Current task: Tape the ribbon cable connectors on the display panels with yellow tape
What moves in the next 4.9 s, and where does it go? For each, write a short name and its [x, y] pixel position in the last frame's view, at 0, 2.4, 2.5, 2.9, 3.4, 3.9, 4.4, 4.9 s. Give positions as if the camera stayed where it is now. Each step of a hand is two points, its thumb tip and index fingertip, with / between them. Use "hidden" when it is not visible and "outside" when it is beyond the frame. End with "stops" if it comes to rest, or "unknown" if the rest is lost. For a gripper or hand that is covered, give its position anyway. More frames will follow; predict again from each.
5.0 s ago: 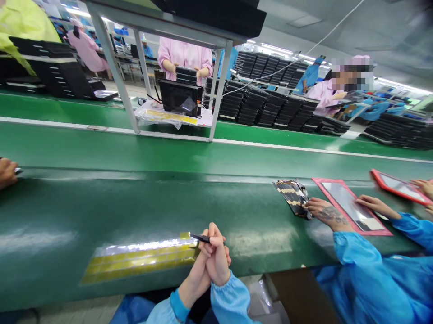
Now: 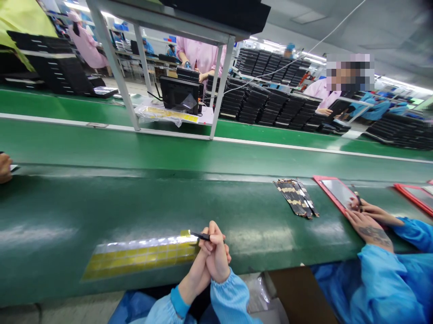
black tweezers: [204, 237] hidden hidden [258, 285] [287, 294] [247, 261] [218, 243] [217, 242]
display panel on pink bubble wrap: [342, 196] [342, 196] [342, 196] [252, 210] [251, 199] [204, 211] [201, 206] [201, 206]
small piece of yellow tape: [185, 233] hidden hidden [227, 261] [256, 259] [222, 243] [195, 237] [196, 237]

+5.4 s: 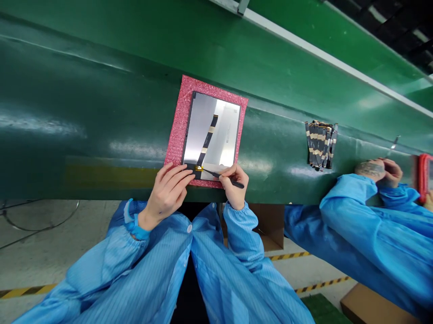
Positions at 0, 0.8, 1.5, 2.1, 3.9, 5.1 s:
black tweezers: [223, 177] [223, 179] [224, 178] [230, 177] [257, 180] [245, 200]
display panel on pink bubble wrap: [210, 135] [210, 135] [210, 135] [210, 135] outside outside
sheet of yellow tape strips: [112, 174] [112, 174] [112, 174] [112, 174] [112, 174] [214, 184]
small piece of yellow tape: [200, 168] [198, 169] [199, 168] [200, 169] outside hidden
left hand: [182, 184]/[196, 176] [182, 181]/[192, 175] [183, 182]/[194, 174] [195, 183]/[204, 165] outside [184, 199]/[190, 181]
right hand: [220, 177]/[225, 179] [219, 177]/[225, 179] [220, 176]/[225, 179] [229, 175]/[233, 178] [253, 177]/[258, 182] [240, 197]/[244, 201]

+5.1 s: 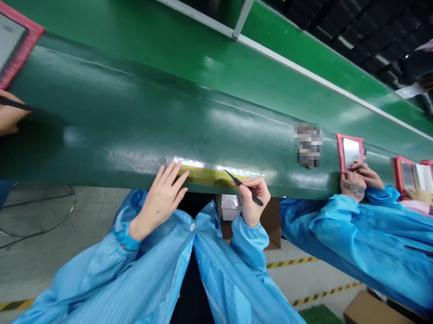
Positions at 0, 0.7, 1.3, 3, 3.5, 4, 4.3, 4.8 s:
black tweezers: [243, 186] [213, 188] [212, 187] hidden [232, 207] [273, 209] [237, 182] [219, 171]
display panel on pink bubble wrap: [351, 154] [351, 154] [351, 154] [351, 154] [351, 154] [247, 140] [212, 134] [212, 134]
sheet of yellow tape strips: [215, 176] [237, 182] stops
small piece of yellow tape: hidden hidden [198, 178] hidden [196, 191] [248, 185] [213, 167] [199, 159]
left hand: [188, 189]/[193, 173] [204, 199]/[209, 183] [203, 198]/[209, 182] [212, 168]/[222, 171] [245, 159]/[240, 157] [227, 132]/[226, 133] [174, 133]/[174, 130] [179, 166]/[184, 156]
right hand: [239, 184]/[243, 187] [209, 187]/[209, 190] [208, 184]/[209, 188] unknown

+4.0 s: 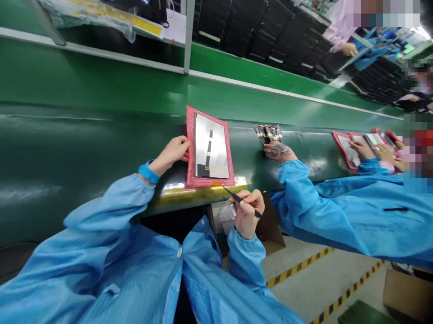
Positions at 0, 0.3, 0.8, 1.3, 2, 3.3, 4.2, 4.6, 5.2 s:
black tweezers: [242, 202] [210, 188] [193, 182] stops
display panel on pink bubble wrap: [210, 148] [182, 151] stops
small piece of yellow tape: [217, 186] [186, 179] [173, 176] stops
left hand: [192, 146]/[191, 147] [141, 159]/[141, 155] [154, 187]/[157, 177] [155, 188]/[159, 179] [156, 189]/[160, 179] [171, 192]/[172, 174] [172, 192]/[171, 171] [171, 191]/[171, 171] [173, 192]/[174, 172]
right hand: [239, 199]/[245, 203] [210, 188]/[215, 190] [190, 180]/[194, 182] stops

